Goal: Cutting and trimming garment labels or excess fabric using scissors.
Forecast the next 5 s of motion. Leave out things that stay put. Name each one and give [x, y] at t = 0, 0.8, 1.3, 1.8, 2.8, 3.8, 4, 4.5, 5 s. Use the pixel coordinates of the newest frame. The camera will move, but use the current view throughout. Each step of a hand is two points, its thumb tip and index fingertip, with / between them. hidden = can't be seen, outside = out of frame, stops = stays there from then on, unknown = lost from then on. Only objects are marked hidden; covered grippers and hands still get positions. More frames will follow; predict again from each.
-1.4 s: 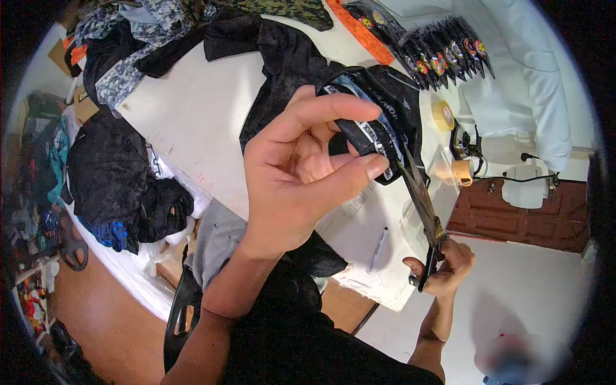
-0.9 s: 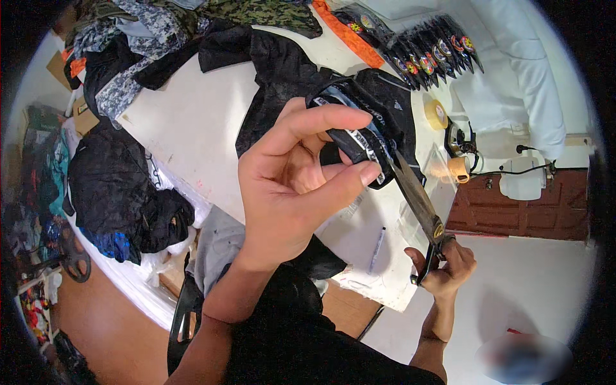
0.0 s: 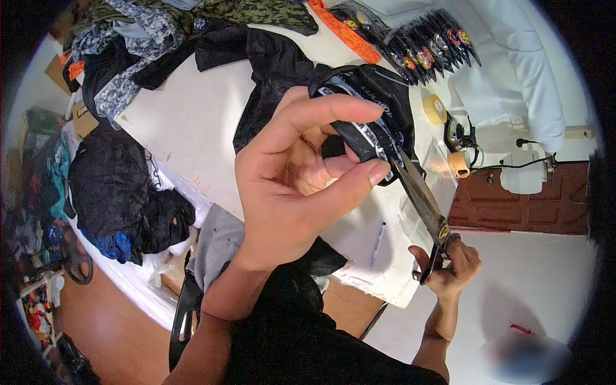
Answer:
large black-handled scissors: [439, 233] [458, 217] [492, 175] [510, 158] [441, 203] [394, 230] [399, 229] [423, 223] [425, 176]
black garment with printed inner band: [364, 125] [383, 132] [391, 143] [399, 151] [395, 155] [381, 145] [389, 145] [396, 147] [385, 158]
left hand: [374, 178]/[357, 105] [386, 179]/[383, 101] [387, 176]/[377, 106] [389, 176]/[385, 123] [389, 157]/[377, 119] [382, 170]/[364, 134] [391, 176]/[375, 139] [390, 168]/[376, 130] [379, 174]/[359, 131]
right hand: [413, 248]/[439, 254] [421, 241]/[444, 252] [427, 221]/[431, 208] [417, 171]/[445, 188] [387, 266]/[395, 254] [350, 261]/[390, 267] [356, 258]/[397, 264] [374, 255]/[402, 260] [380, 238]/[392, 238]

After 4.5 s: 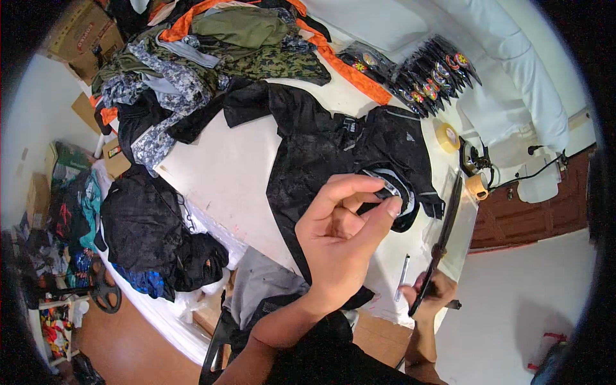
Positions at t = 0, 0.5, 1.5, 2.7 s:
large black-handled scissors: [438, 250] [432, 209] [466, 193] [437, 194]
black garment with printed inner band: [395, 194] [386, 204] [385, 221] [351, 238]
left hand: [392, 212]/[377, 184] [383, 217]/[365, 186] [384, 243]/[371, 209] [324, 232]/[326, 219]
right hand: [394, 284]/[421, 287] [396, 269]/[409, 267] [401, 234]/[416, 227] [383, 240]/[402, 243]

